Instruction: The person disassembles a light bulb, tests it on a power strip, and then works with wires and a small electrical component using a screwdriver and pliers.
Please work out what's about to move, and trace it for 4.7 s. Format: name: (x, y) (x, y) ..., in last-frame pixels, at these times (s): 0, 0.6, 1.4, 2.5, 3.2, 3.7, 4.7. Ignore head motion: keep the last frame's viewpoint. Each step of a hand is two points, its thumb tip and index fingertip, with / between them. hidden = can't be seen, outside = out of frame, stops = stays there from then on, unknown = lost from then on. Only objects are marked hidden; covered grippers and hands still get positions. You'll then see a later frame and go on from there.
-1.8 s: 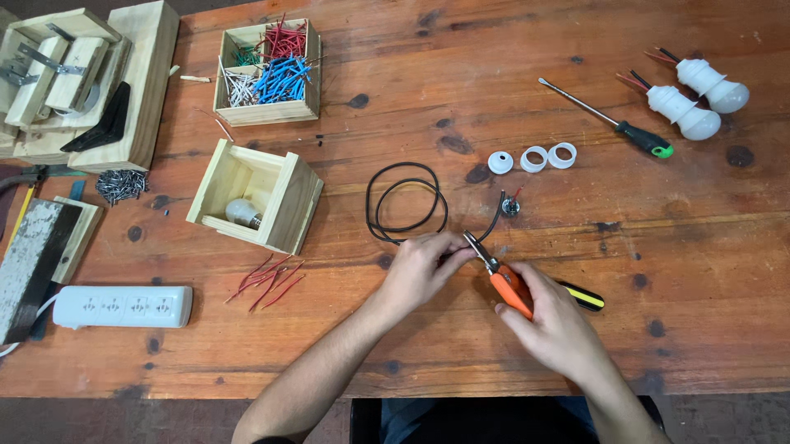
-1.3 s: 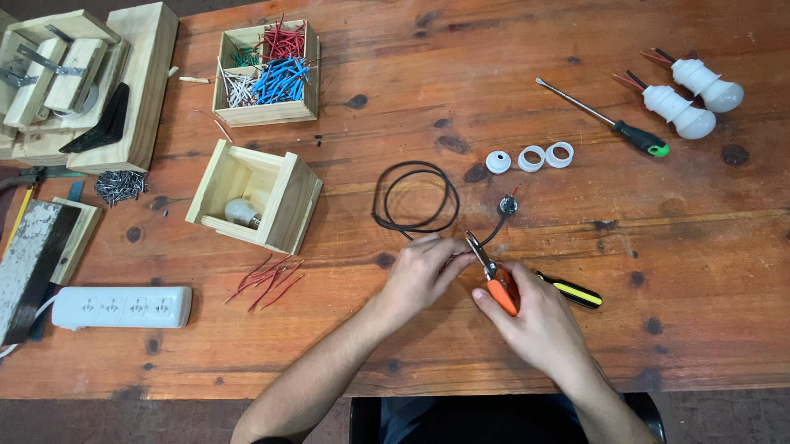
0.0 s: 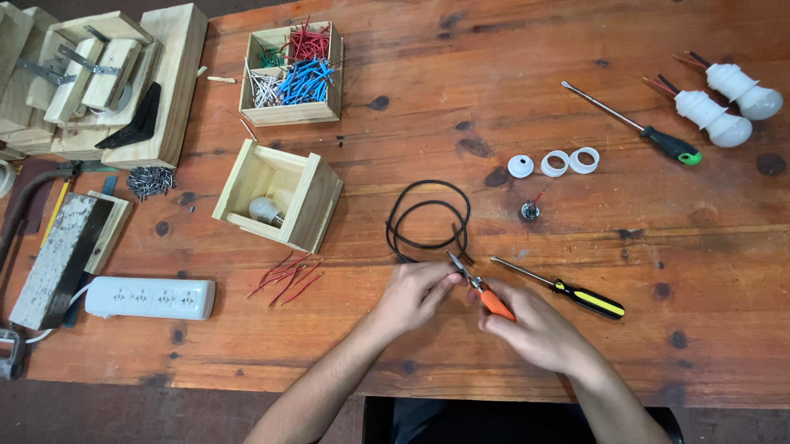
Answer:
orange-handled cutting pliers: (485, 292) (548, 320) (502, 248) (691, 313) (690, 273) stops
coiled black cable: (428, 222) (423, 213) (425, 227) (411, 60) (418, 67) stops
short black wire piece: hidden (436, 272) (436, 272) (436, 272) (484, 302) (527, 338) (595, 284)
left hand: (458, 277)/(456, 283) (441, 279)/(431, 236) (433, 264)/(433, 254) (437, 88)/(422, 76) (477, 304)/(466, 299) (520, 348)/(524, 342) (525, 246)/(521, 212)
right hand: (481, 320)/(476, 315) (534, 344)/(534, 317) (471, 257)/(490, 253) (662, 320)/(699, 315) (586, 333)/(597, 298) (536, 326)/(525, 305) (591, 291)/(587, 276)

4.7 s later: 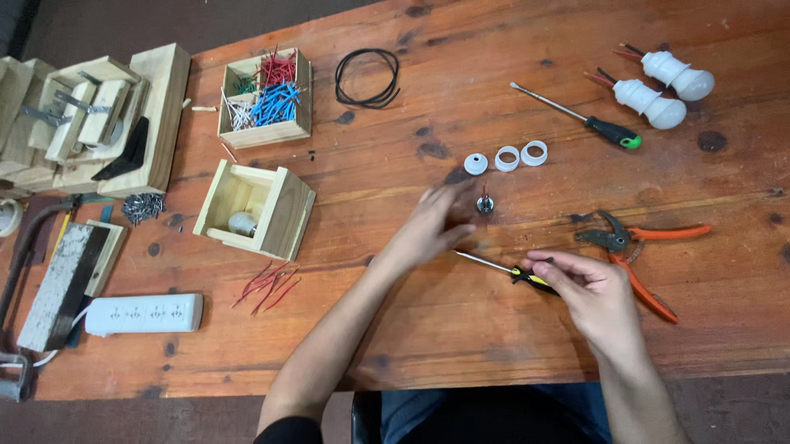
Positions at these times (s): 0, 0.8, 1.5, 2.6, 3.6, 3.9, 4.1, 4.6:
orange-handled cutting pliers: (630, 244) (630, 244) (630, 244) (630, 244) (630, 244) (630, 244) (630, 244) (654, 266)
short black wire piece: (538, 260) (499, 196) (480, 203) (482, 202) (496, 205) (486, 245) (473, 248) (458, 242)
lamp socket core with red wire: (484, 205) (459, 221) (467, 229) (468, 230) (446, 182) stops
left hand: (474, 231)/(467, 200) (475, 232)/(461, 213) (485, 240)/(471, 220) (484, 239)/(472, 219) (456, 197)/(437, 164) (486, 259)/(492, 245) (472, 256)/(481, 253) (452, 245)/(455, 257)
right hand: (532, 266)/(528, 253) (488, 199)/(483, 184) (468, 209)/(475, 202) (471, 207)/(478, 201) (491, 203)/(495, 201) (478, 246)/(479, 240) (546, 268)/(564, 221) (652, 299)/(676, 262)

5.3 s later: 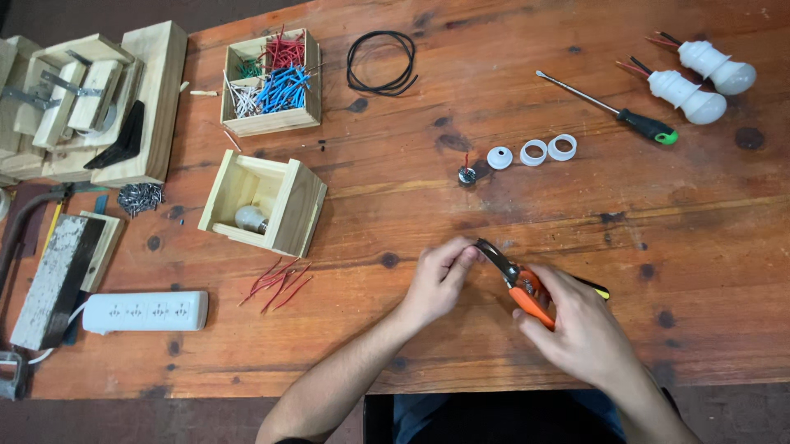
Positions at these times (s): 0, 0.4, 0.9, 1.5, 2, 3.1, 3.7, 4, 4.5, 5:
orange-handled cutting pliers: (520, 282) (513, 286) (515, 288) (516, 292) (521, 293) (524, 296) (528, 292) (529, 302) (531, 310) (532, 323)
short black wire piece: (473, 248) (480, 255) (486, 258) (489, 263) (491, 265) (492, 266) (497, 261) (494, 272) (492, 282) (490, 296)
left hand: (476, 251)/(483, 259) (483, 259)/(484, 271) (488, 266)/(485, 274) (488, 269)/(490, 272) (489, 271)/(487, 263) (491, 274)/(486, 279) (494, 271)/(491, 256) (499, 280)/(501, 297) (493, 293)/(486, 282) (485, 297)/(488, 316)
right hand: (518, 314)/(521, 277) (512, 315)/(508, 277) (520, 319)/(515, 284) (520, 316)/(514, 285) (527, 318)/(521, 290) (528, 322)/(529, 301) (530, 318)/(535, 301) (530, 327)/(528, 301) (532, 336)/(533, 315) (532, 349)/(532, 324)

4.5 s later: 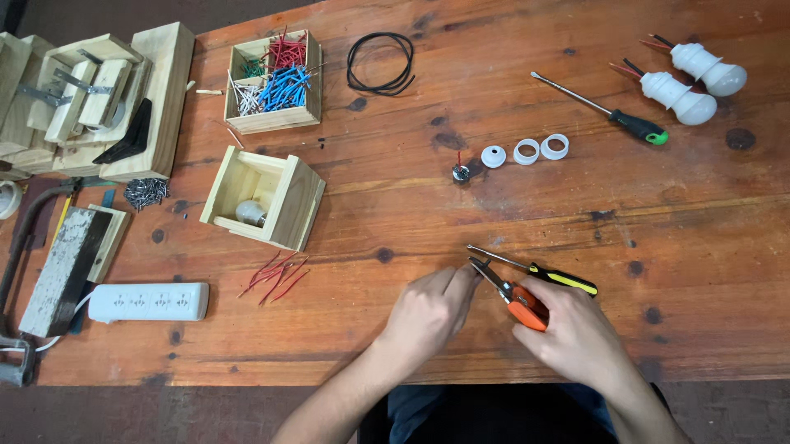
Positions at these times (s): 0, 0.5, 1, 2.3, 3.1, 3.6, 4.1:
orange-handled cutting pliers: (516, 300) (515, 311) (514, 309) (637, 230) stops
short black wire piece: (478, 271) (476, 286) (475, 284) (483, 307) (454, 328) (460, 320) (455, 319)
left hand: (478, 283)/(472, 272) (471, 286)/(474, 305) (473, 296)/(477, 300) (481, 312)/(477, 302) (454, 331)/(456, 358) (459, 334)/(458, 320) (452, 318)/(456, 344)
right hand: (518, 326)/(520, 307) (518, 340)/(519, 315) (520, 338)/(514, 314) (579, 268)/(616, 246) (456, 329)/(469, 337) (464, 324)/(489, 332) (458, 321)/(466, 326)

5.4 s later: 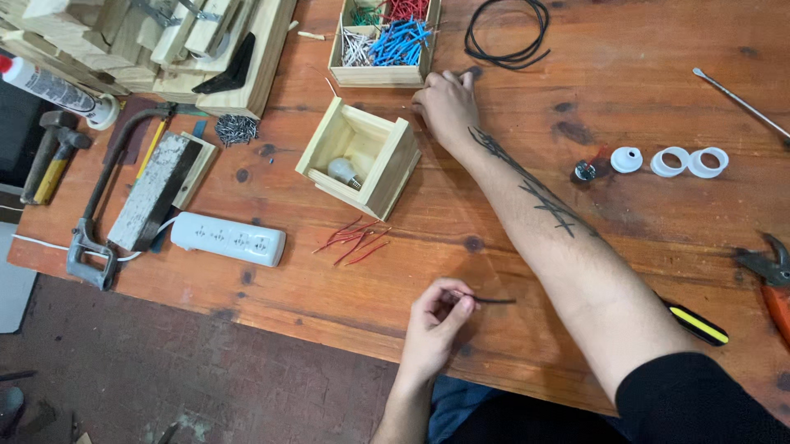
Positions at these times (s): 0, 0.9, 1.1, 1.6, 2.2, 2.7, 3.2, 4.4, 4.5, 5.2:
orange-handled cutting pliers: (775, 279) (775, 279) (775, 279) outside (603, 281) (585, 287) (584, 290) (630, 313) (642, 317) (627, 320)
short black wire piece: (488, 300) (584, 307) (573, 277) (566, 244) (552, 239) (558, 250) (558, 253) (582, 271) (590, 271) (583, 280)
left hand: (470, 300)/(470, 297) (577, 314)/(582, 311) (565, 287)/(548, 293) (563, 251)/(571, 252) (551, 242)/(559, 253) (558, 259)/(557, 256) (557, 259)/(550, 269) (606, 273)/(604, 294) (615, 276)/(614, 299) (602, 284)/(602, 292)
right hand: (417, 104)/(417, 108) (631, 326)/(639, 300) (732, 350)/outside outside (597, 323)/(606, 274) (585, 326)/(582, 282) (571, 315)/(578, 281) (612, 334)/(626, 311) (624, 340)/(635, 315) (620, 346)/(628, 312)

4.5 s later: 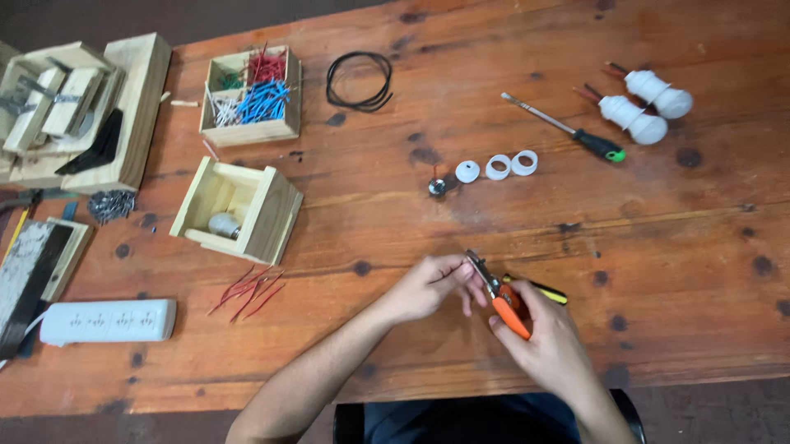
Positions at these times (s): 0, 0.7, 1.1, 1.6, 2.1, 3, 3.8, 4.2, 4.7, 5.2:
left hand: (472, 269)/(478, 289) (468, 278)/(472, 285) (466, 273)/(471, 275) (465, 282)/(466, 302) (464, 282)/(467, 280) (463, 273)/(454, 288) (460, 280)/(456, 288) (465, 285)/(471, 301) (467, 285)/(466, 290) (466, 284)/(463, 292)
right hand: (495, 322)/(500, 299) (499, 330)/(499, 298) (494, 322)/(496, 283) (499, 332)/(496, 307) (492, 331)/(490, 298) (488, 324)/(485, 294) (486, 320)/(486, 289) (488, 328)/(490, 301) (498, 329)/(493, 302) (493, 321)/(492, 295)

